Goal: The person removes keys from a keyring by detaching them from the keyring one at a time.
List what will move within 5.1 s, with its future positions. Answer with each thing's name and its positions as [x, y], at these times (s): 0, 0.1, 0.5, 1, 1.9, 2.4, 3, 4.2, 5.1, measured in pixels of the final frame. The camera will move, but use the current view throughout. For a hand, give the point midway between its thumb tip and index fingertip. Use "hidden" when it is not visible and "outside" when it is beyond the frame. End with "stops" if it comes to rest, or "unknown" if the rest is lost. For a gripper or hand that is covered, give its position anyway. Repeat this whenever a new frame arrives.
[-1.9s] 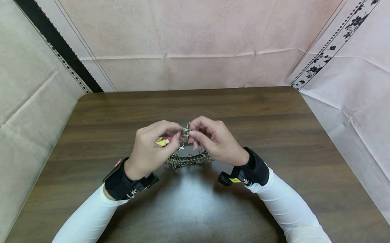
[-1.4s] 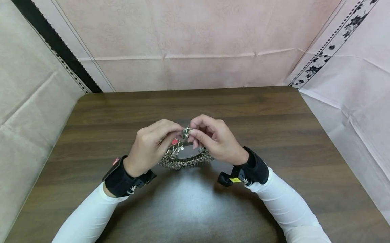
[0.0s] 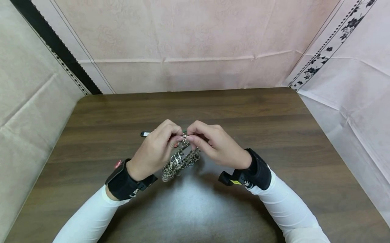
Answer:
right hand: [187, 140] [188, 138] [188, 137] [189, 134] [189, 137] [189, 136] [191, 131] [190, 136] [190, 137]

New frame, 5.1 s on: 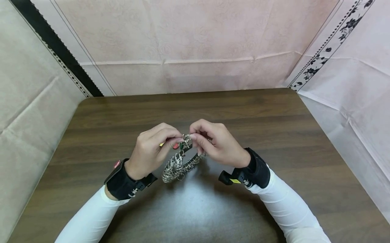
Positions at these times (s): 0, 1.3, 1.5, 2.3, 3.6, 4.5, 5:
large metal key organizer ring with many clips: [183, 161] [182, 158] [183, 158] [187, 161] hidden [190, 161] [191, 166]
key with green tag: [182, 144] [183, 144] [183, 144] [176, 133] [172, 136] [168, 137] hidden
left hand: [180, 139] [179, 139] [180, 139] [174, 128] [168, 132] [183, 129] [187, 139]
right hand: [189, 138] [189, 135] [188, 135] [193, 131] unknown

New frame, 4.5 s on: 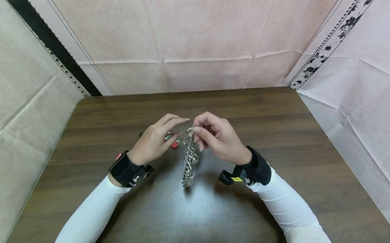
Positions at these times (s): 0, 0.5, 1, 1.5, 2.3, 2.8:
large metal key organizer ring with many clips: [190, 161] [190, 166] [200, 160] [198, 153] [198, 148] [205, 151]
left hand: [182, 128] [187, 138] [187, 143] [185, 142] [181, 136] [188, 143]
right hand: [192, 131] [192, 133] [195, 133] [197, 126] [204, 128] [208, 131]

